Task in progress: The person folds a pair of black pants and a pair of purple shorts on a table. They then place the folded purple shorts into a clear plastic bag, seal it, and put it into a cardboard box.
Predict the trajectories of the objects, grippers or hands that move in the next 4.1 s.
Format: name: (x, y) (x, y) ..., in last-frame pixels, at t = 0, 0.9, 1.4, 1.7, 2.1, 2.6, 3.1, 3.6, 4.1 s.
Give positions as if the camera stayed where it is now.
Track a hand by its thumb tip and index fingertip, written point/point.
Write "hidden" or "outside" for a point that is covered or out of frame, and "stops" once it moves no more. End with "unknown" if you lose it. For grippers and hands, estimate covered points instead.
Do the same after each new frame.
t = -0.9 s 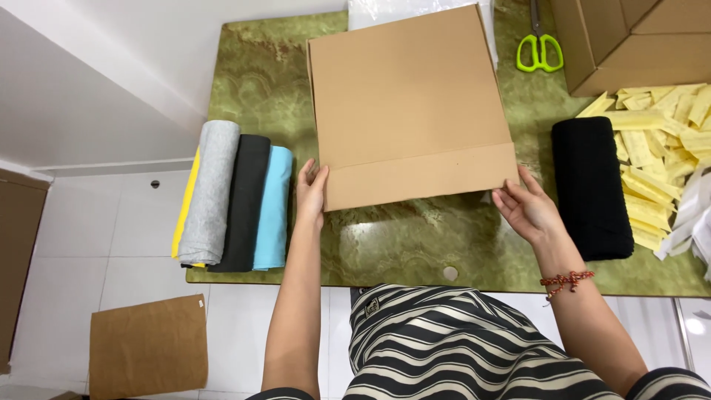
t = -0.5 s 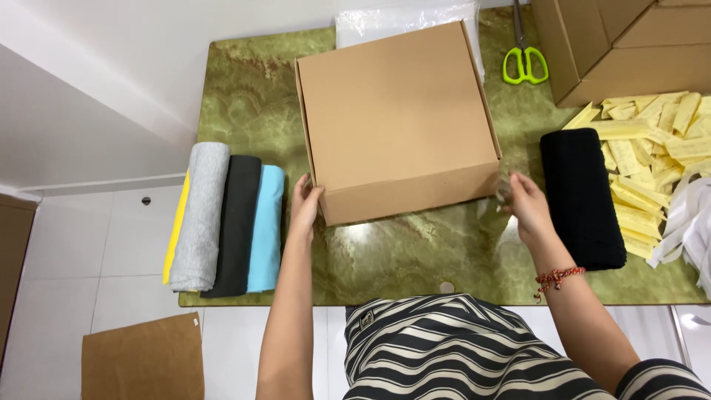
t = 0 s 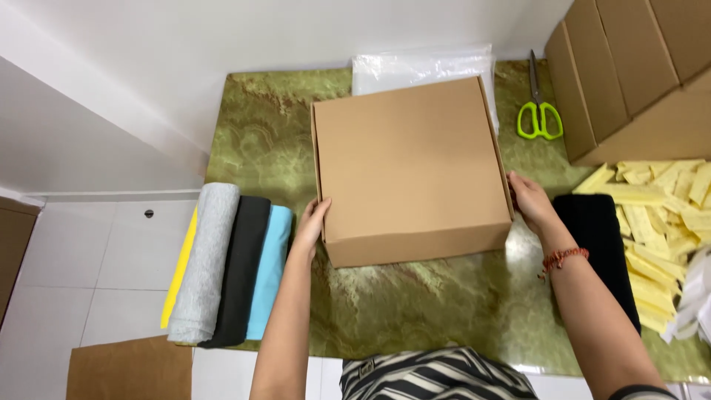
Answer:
brown cardboard box: (411, 170) (460, 184) (468, 206) (473, 211) (481, 216) (482, 221) (479, 226) (476, 265) (422, 240)
left hand: (332, 197)/(321, 197) (288, 168)/(302, 171) (294, 197)/(294, 195) (329, 215)/(291, 175) (347, 221)/(300, 168) (344, 212)/(317, 163) (327, 248)/(301, 203) (302, 298)/(320, 265) (335, 300)/(319, 299)
right hand: (501, 168)/(499, 177) (563, 168)/(549, 155) (606, 177)/(601, 157) (635, 174)/(637, 154) (677, 168)/(662, 141) (686, 189)/(646, 171) (651, 218)/(655, 176) (645, 304)/(633, 279) (516, 286)/(525, 281)

